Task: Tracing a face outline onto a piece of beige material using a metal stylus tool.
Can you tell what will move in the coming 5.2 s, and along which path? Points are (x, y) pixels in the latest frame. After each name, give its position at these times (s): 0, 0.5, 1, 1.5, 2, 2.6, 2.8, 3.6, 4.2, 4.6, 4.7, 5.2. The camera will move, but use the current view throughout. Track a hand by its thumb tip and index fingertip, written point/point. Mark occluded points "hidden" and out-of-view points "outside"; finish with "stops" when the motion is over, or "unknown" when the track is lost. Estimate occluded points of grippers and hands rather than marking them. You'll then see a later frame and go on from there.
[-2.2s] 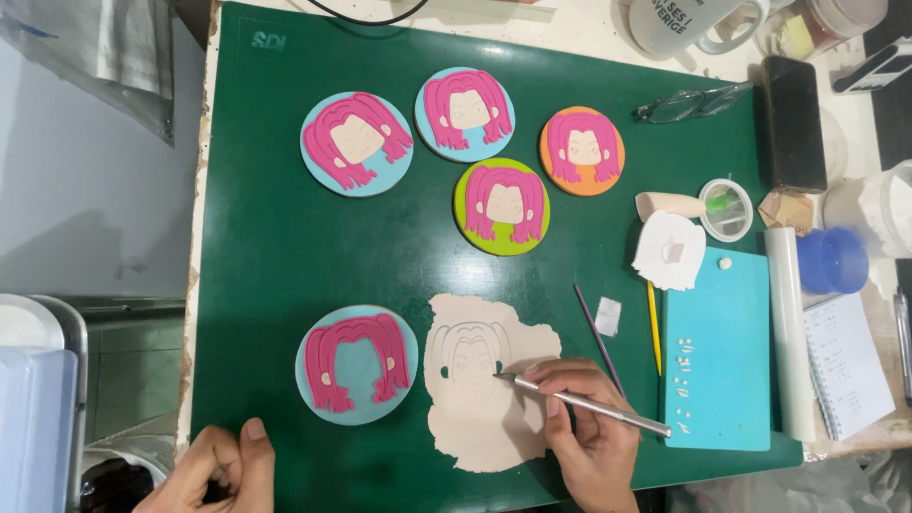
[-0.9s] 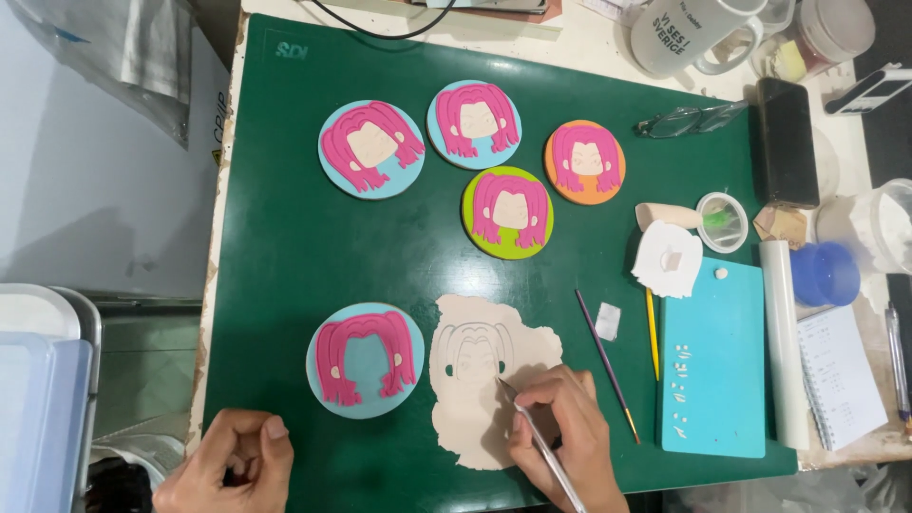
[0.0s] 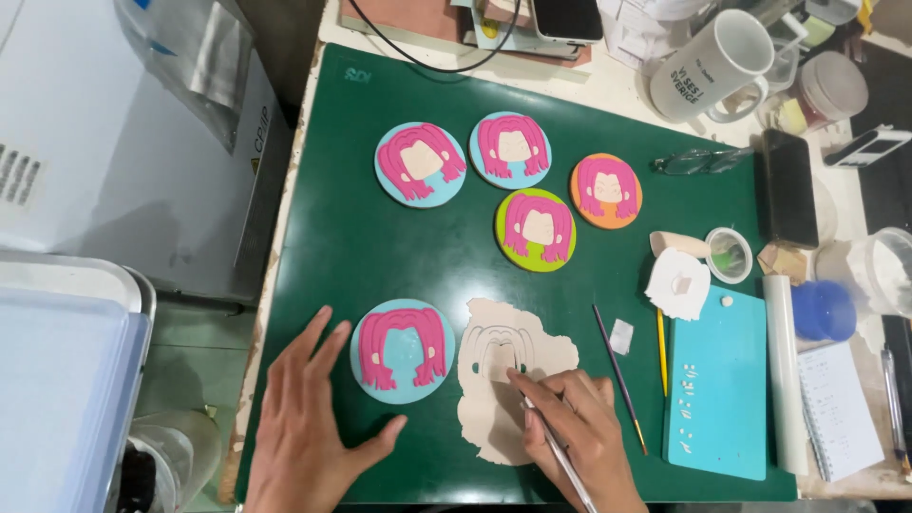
silver metal craft knife: (556, 449) (456, 478) (458, 476) (461, 470) (451, 476) (456, 474) (459, 474) (455, 475) (452, 477) (452, 475) (452, 476) (534, 488)
beige clay face cutout: (499, 362) (393, 382) (399, 400) (401, 403) (401, 402) (399, 396) (405, 400) stops
left hand: (398, 416)/(343, 327) (416, 459)/(375, 353) (392, 438)/(386, 377) (392, 437)/(391, 381) (383, 429)/(383, 384) (370, 426)/(375, 389) (374, 426)/(376, 385) (370, 421)/(393, 380) (383, 427)/(400, 376) (383, 428)/(400, 385) (384, 431)/(402, 385) (389, 437)/(410, 388)
right hand: (526, 407)/(516, 374) (426, 426)/(411, 387) (435, 444)/(421, 418) (441, 446)/(433, 430) (432, 450)/(422, 435) (426, 444)/(410, 401) (429, 448)/(412, 409) (424, 456)/(406, 418) (421, 459)/(402, 417) (422, 456)/(402, 419) (422, 456)/(402, 420) (498, 453)/(496, 436)

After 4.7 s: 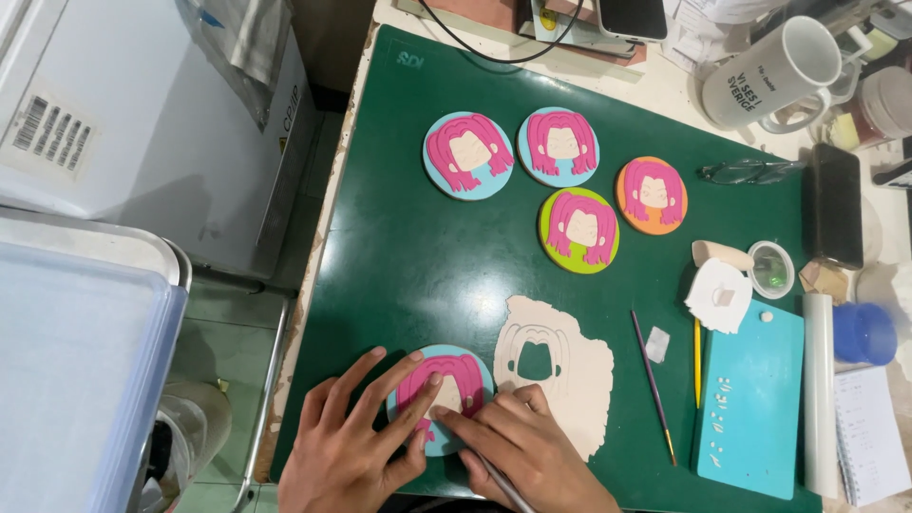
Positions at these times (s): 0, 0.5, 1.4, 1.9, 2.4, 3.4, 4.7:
silver metal craft knife: (494, 473) (576, 489) (620, 433) stops
left hand: (422, 422)/(444, 378) (426, 428)/(451, 382) (447, 452)/(422, 350) (446, 456)/(421, 348) (450, 457)/(421, 348) stops
right hand: (459, 450)/(440, 412) (537, 453)/(534, 435) (476, 445)/(464, 381) (458, 456)/(454, 390) (589, 500)/(593, 409) (444, 475)/(451, 396) (417, 485)/(425, 394)

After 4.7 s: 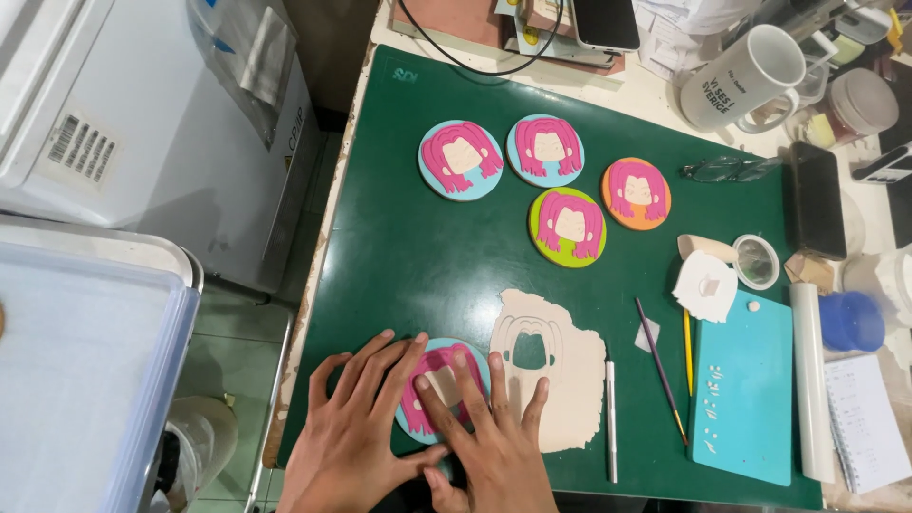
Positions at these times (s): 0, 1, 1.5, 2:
right hand: (416, 468)/(422, 381) (438, 482)/(439, 399) (458, 464)/(461, 388) (475, 442)/(485, 368)

